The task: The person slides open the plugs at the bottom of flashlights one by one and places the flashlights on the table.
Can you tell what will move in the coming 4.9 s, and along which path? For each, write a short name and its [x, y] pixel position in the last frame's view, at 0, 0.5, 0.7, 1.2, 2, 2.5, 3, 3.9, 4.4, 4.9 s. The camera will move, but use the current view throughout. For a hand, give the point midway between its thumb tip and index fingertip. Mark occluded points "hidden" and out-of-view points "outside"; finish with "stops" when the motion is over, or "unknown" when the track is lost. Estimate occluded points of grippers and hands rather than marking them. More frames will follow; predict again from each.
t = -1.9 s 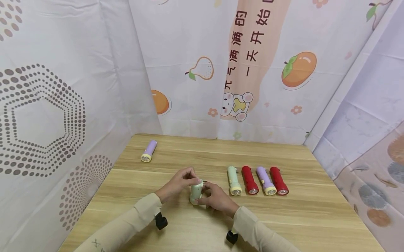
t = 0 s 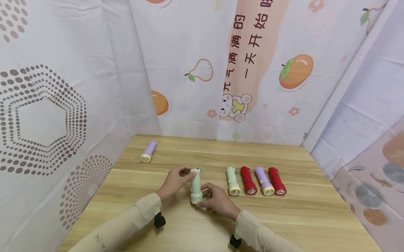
pale green flashlight: [196, 186] [200, 182] [202, 181] [209, 178] [211, 178] stops
left hand: [194, 173] [197, 168] [199, 167] [206, 165] [210, 166] [210, 167] [211, 168] [211, 169] [203, 171] [200, 190]
right hand: [196, 199] [200, 196] [202, 194] [209, 191] [212, 190] [213, 187] [212, 187] [213, 186] [217, 185] [219, 193]

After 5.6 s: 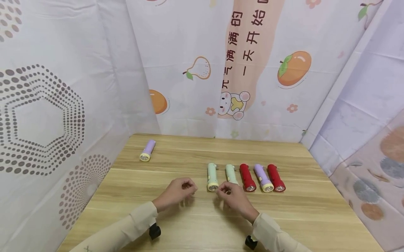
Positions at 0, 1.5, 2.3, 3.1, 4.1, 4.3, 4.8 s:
left hand: [195, 191] [150, 147] [138, 141] [140, 142] [145, 145] stops
right hand: [215, 194] [174, 185] [159, 176] [148, 169] [145, 157] [146, 156] [142, 156]

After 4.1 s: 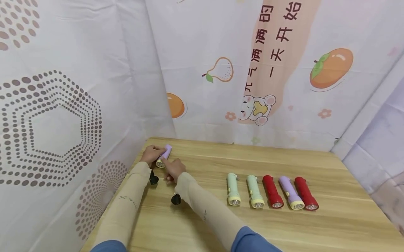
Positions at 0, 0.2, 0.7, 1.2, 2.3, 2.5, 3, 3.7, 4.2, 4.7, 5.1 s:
purple flashlight: [164, 156] [164, 156] [164, 156] [162, 158] [175, 172] [178, 176] [190, 187] [199, 195] [200, 196] [202, 203] [203, 208]
left hand: [161, 150] [162, 150] [163, 150] [160, 151] [173, 159] [177, 163] [187, 173] [196, 181] [196, 181] [201, 192] [200, 203]
right hand: [161, 164] [162, 162] [159, 163] [157, 167] [170, 186] [175, 190] [189, 202] [199, 211] [200, 212] [201, 216] [198, 214]

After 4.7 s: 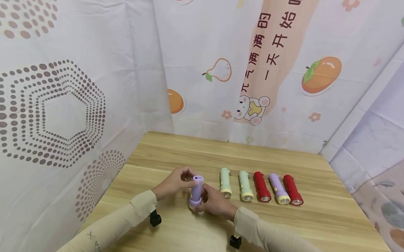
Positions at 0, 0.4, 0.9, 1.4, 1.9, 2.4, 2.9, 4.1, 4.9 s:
left hand: [196, 183] [194, 193] [194, 194] [197, 188] [196, 188] [196, 188] [197, 188] [197, 189] [194, 193]

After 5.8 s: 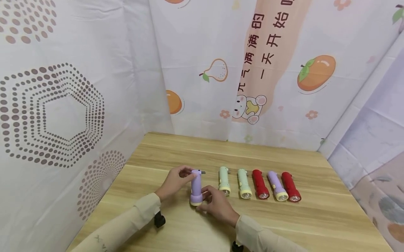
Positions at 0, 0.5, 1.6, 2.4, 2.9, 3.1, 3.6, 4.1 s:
purple flashlight: [196, 188] [200, 181] [200, 178] stops
left hand: [194, 174] [197, 168] [201, 168] [201, 168] [197, 165] [201, 170] [204, 178] [204, 179]
right hand: [197, 203] [200, 197] [198, 186] [198, 186] [218, 180] [237, 177] [254, 183] [249, 185]

